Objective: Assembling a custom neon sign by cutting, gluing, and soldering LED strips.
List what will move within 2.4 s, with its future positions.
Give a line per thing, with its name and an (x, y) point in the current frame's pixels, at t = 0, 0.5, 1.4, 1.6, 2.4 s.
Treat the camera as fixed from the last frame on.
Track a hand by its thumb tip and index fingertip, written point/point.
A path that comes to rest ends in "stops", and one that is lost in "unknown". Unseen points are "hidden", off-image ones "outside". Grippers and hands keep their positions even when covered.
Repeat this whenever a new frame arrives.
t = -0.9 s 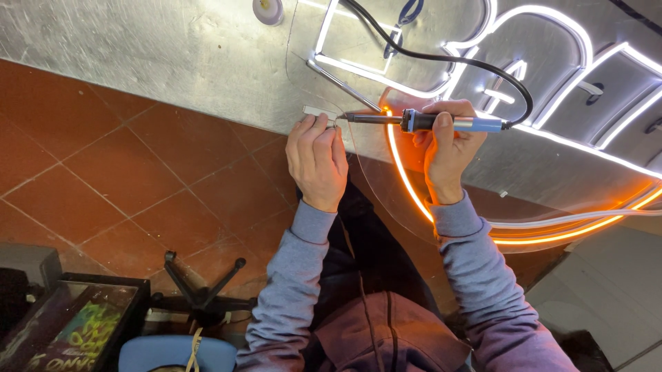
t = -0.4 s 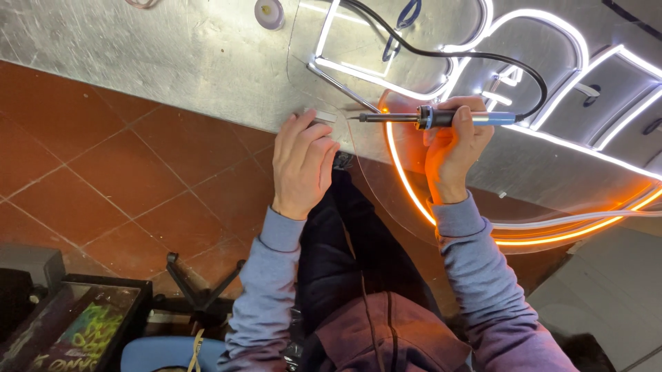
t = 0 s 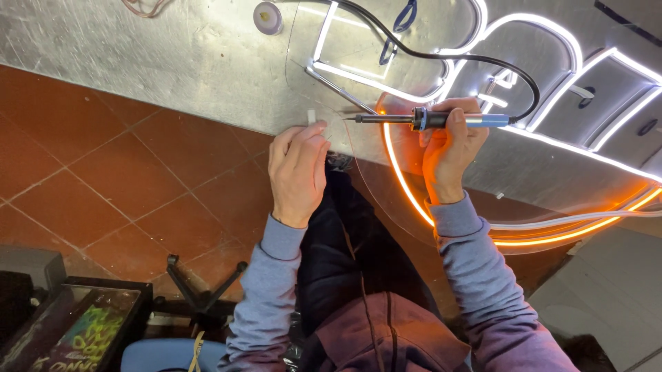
soldering iron with blue and black handle: (430, 120) (425, 122) (416, 122) stops
left hand: (330, 139)/(326, 141) (336, 132)/(333, 133) (335, 117)/(332, 123) stops
right hand: (463, 108)/(437, 110) (449, 111)/(430, 112) (433, 115)/(420, 113) stops

